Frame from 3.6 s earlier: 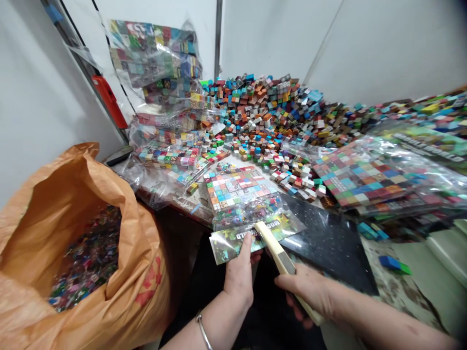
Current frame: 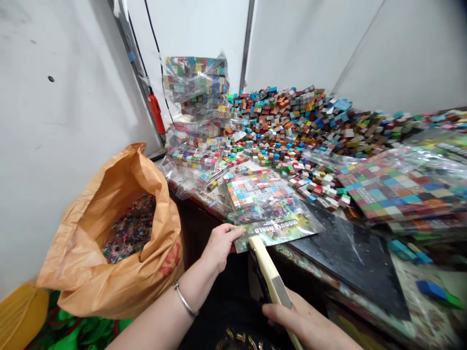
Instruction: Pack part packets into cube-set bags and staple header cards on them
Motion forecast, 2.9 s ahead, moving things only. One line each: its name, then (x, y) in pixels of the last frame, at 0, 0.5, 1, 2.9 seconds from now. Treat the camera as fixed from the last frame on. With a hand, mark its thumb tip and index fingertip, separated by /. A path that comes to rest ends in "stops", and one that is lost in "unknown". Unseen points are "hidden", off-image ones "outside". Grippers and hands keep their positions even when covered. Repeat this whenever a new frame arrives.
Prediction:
cream stapler: (273, 286) (261, 278) (260, 276) hidden
left hand: (247, 228)/(242, 233) (245, 228)/(248, 238) (251, 241)/(252, 251) (246, 232)/(249, 236)
right hand: (268, 306)/(268, 308) (250, 285)/(250, 289) (248, 283)/(249, 289) unknown

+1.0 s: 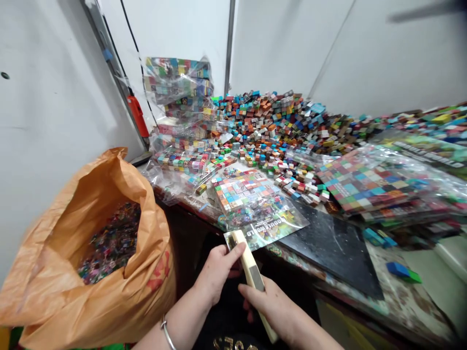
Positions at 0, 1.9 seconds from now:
left hand: (242, 243)/(243, 252) (236, 234)/(239, 238)

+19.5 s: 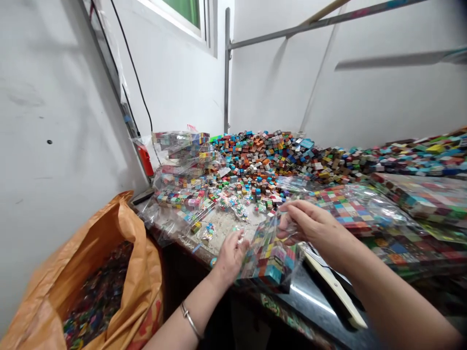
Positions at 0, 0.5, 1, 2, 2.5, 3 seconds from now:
clear bag of colourful cubes: (269, 258) (263, 258) (213, 279) outside outside outside
left hand: (248, 247)/(244, 231) (259, 272)/(249, 245) (189, 316)/(191, 274) outside outside/(191, 337) outside/(191, 333)
right hand: (284, 205)/(280, 212) (274, 230)/(266, 222) (250, 279)/(235, 245) outside/(213, 341) outside (193, 296)/(192, 314)

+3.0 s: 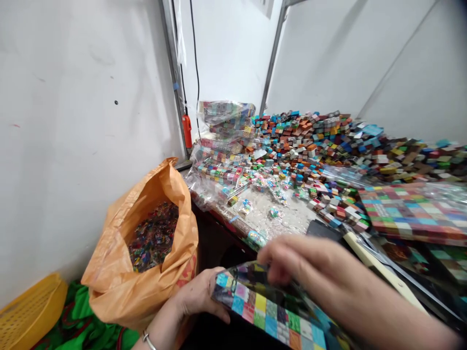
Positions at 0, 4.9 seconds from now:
right hand: (268, 249)/(263, 264) (308, 196)/(310, 196)

